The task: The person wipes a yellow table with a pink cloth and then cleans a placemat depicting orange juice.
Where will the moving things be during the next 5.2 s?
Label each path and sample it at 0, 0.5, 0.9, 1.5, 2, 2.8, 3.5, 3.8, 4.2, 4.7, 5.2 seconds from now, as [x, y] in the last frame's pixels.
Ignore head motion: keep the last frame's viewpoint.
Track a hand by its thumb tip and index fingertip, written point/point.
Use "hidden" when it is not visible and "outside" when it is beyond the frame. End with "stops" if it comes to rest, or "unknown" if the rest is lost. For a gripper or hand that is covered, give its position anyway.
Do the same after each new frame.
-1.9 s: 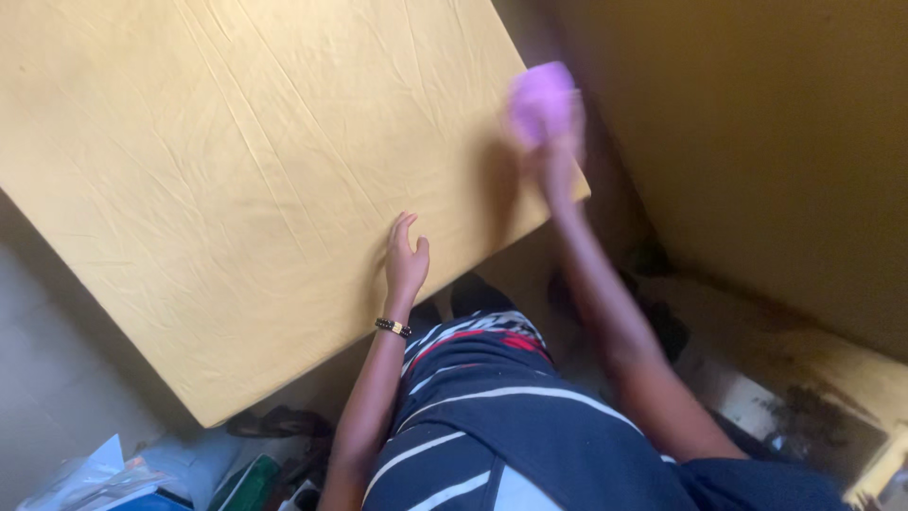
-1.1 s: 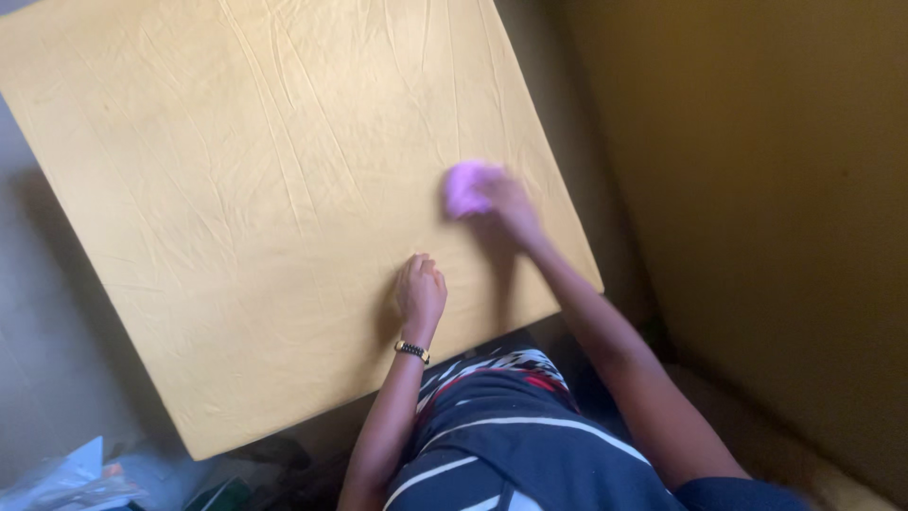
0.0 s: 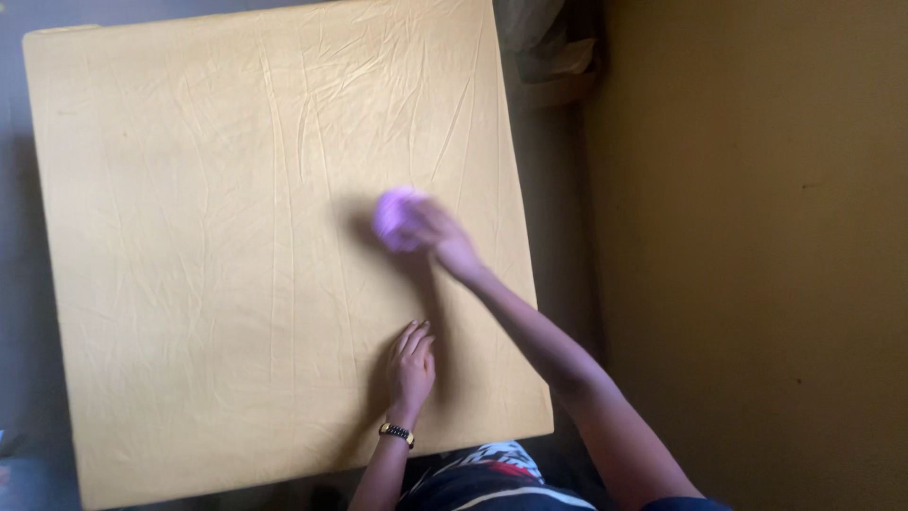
pink cloth: [402, 219] [534, 155] [398, 315] [290, 406] [248, 435] outside [213, 459] [394, 409] [92, 477] [241, 358] [317, 332]
left hand: [425, 352]/[430, 339] [426, 358]/[433, 340] [368, 396]/[365, 381] [226, 458]/[196, 441] [235, 478]/[208, 460] outside/[278, 499] outside [101, 510]/[100, 498] [118, 493]/[96, 479] [92, 466]/[86, 443] [63, 427]/[60, 402]
right hand: [436, 225]/[417, 205] [539, 159]/[548, 151] [421, 304]/[411, 287] [322, 408]/[311, 397] [285, 440]/[273, 423] outside/[301, 500] [240, 471]/[242, 454] [367, 411]/[378, 399] [136, 471]/[137, 458] [227, 376]/[238, 360] [301, 348]/[311, 338]

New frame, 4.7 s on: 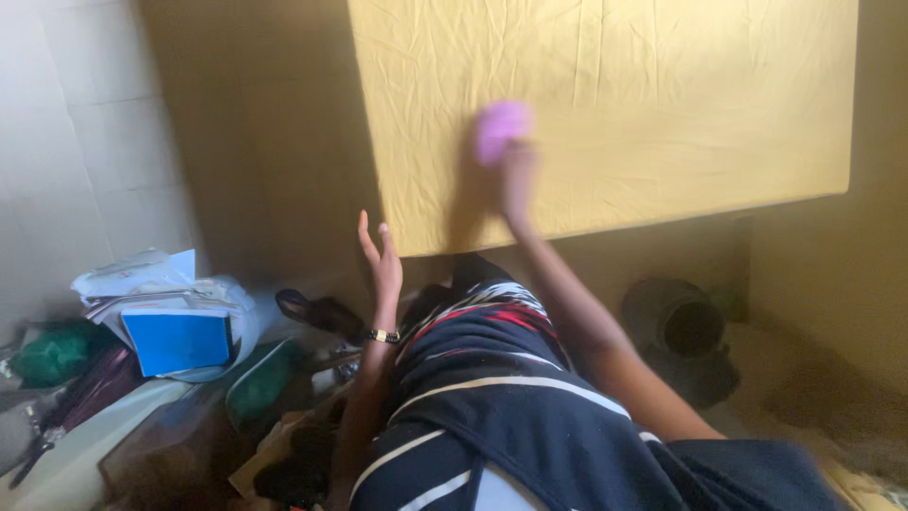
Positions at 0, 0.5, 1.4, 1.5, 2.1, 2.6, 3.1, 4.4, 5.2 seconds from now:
pink cloth: [501, 131] [591, 95] [298, 93] [360, 69] outside outside [480, 24] outside outside
left hand: [383, 226]/[363, 211] [345, 190]/[328, 171] [285, 117]/[272, 78] [284, 111]/[274, 74] [311, 3]/outside outside outside outside outside
right hand: [484, 151]/[494, 135] [562, 119]/[582, 103] [335, 104]/[330, 73] [379, 91]/[383, 73] [359, 24]/[367, 0] outside [457, 15]/[488, 25] outside outside

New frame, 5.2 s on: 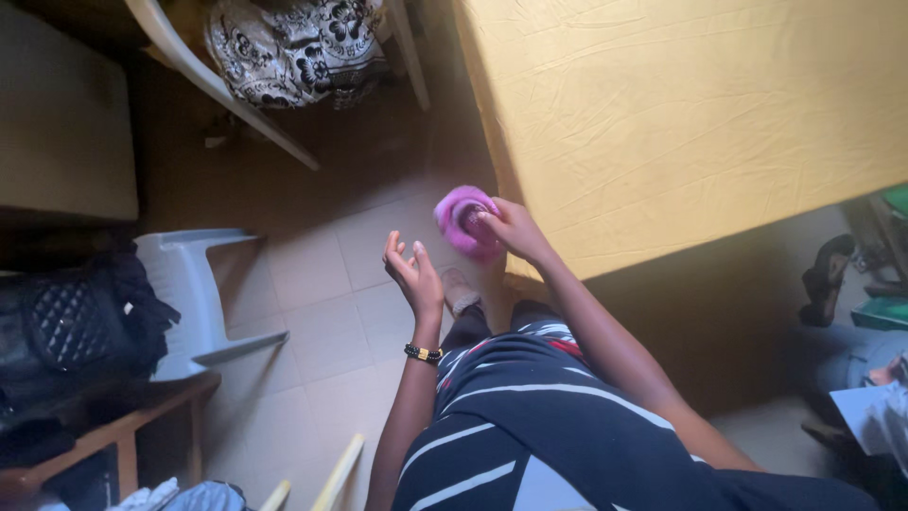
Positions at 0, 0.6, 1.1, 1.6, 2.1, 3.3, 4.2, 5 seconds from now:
pink cloth: [467, 220] [456, 171] [407, 55] [549, 21] outside outside outside [464, 28]
left hand: [420, 246]/[396, 234] [446, 210]/[394, 154] [410, 72]/[397, 28] [472, 23]/outside outside outside outside outside
right hand: [482, 216]/[478, 213] [448, 162]/[440, 150] [458, 53]/[477, 3] [536, 47]/[565, 18] outside outside outside [490, 75]/[506, 76]

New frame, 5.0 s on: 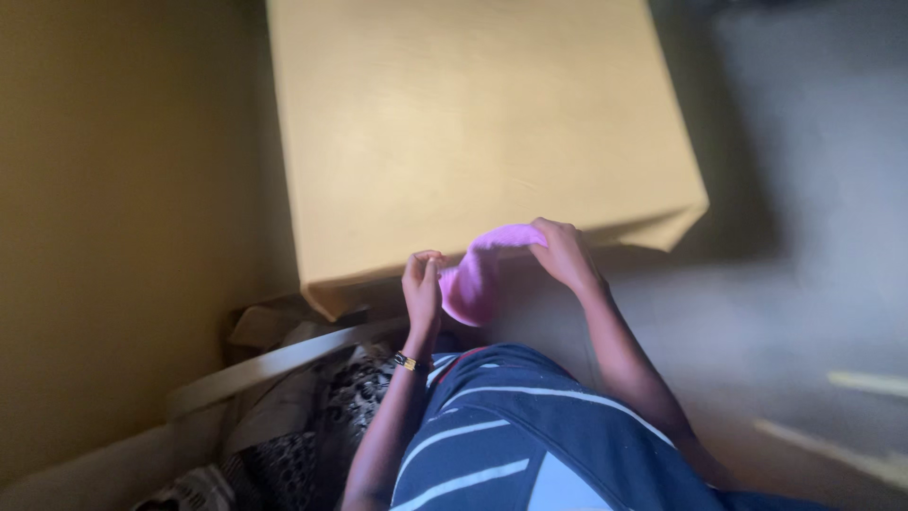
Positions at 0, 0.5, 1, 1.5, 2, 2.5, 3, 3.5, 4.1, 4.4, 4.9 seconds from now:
pink cloth: [480, 267] [692, 343] [820, 360] [902, 291] outside outside outside outside outside outside outside
left hand: [432, 259]/[438, 257] [660, 359]/[660, 311] [760, 342]/[787, 320] [857, 266]/[868, 261] outside outside outside outside outside outside outside
right hand: [531, 247]/[531, 233] [702, 349]/[708, 324] [852, 394]/[872, 371] outside outside outside outside outside outside outside outside

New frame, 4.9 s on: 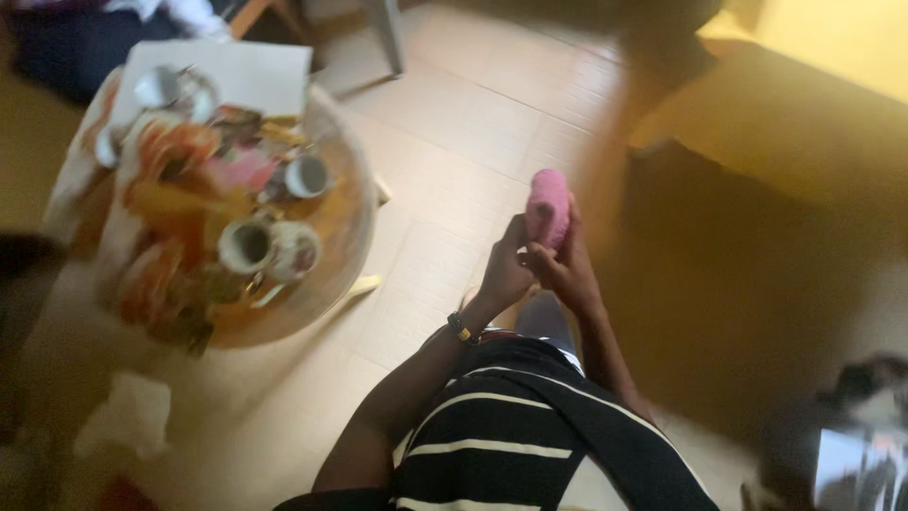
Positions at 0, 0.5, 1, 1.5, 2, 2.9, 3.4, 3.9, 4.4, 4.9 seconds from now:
pink cloth: [548, 212] [427, 190] [346, 174] [233, 208] [233, 242] [247, 259] [267, 260] [529, 292] [708, 263] [772, 232]
placemat with orange juice picture: [191, 220] [191, 220] [191, 220] [226, 217] [234, 220] [161, 221] [171, 251] [495, 229] [756, 216] [789, 230]
left hand: [553, 249]/[542, 223] [411, 223]/[396, 202] [250, 293]/[261, 281] [258, 312]/[261, 304] [252, 296]/[267, 295] [181, 333]/[179, 319] [183, 359]/[191, 342] [418, 303]/[437, 296] [634, 229]/[637, 213] [656, 198]/[683, 173]
right hand: [534, 245]/[568, 196] [417, 194]/[427, 182] [341, 182]/[342, 165] [236, 221]/[242, 201] [238, 257]/[240, 244] [242, 278]/[242, 272] [263, 275]/[257, 276] [525, 300]/[529, 288] [707, 298]/[733, 285] [777, 252]/[792, 234]

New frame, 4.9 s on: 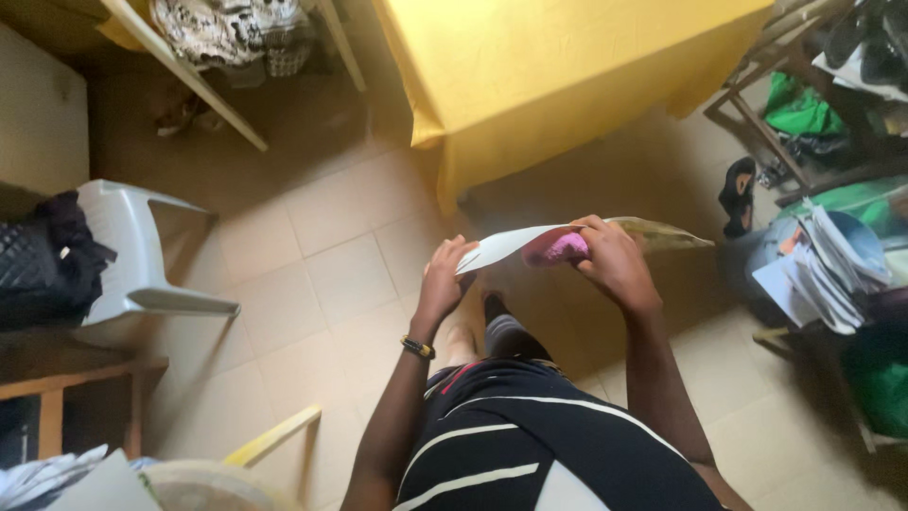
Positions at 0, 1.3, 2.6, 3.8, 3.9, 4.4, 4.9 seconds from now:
pink cloth: [559, 248] [593, 104] [592, 71] [584, 51] [584, 30] [534, 63] [498, 76]
placemat with orange juice picture: [567, 237] [530, 78] [504, 52] [509, 42] stops
left hand: [474, 273]/[473, 243] [440, 97]/[452, 72] [432, 124]/[419, 119] [451, 126]/[432, 102] [450, 127]/[433, 103] [450, 123]/[436, 102] [448, 118]/[439, 89]
right hand: [575, 260]/[572, 239] [589, 93]/[586, 97] [587, 71]/[590, 69] [583, 61]/[594, 32] [580, 51]/[593, 18] [543, 83]/[547, 58] [506, 85]/[497, 70]

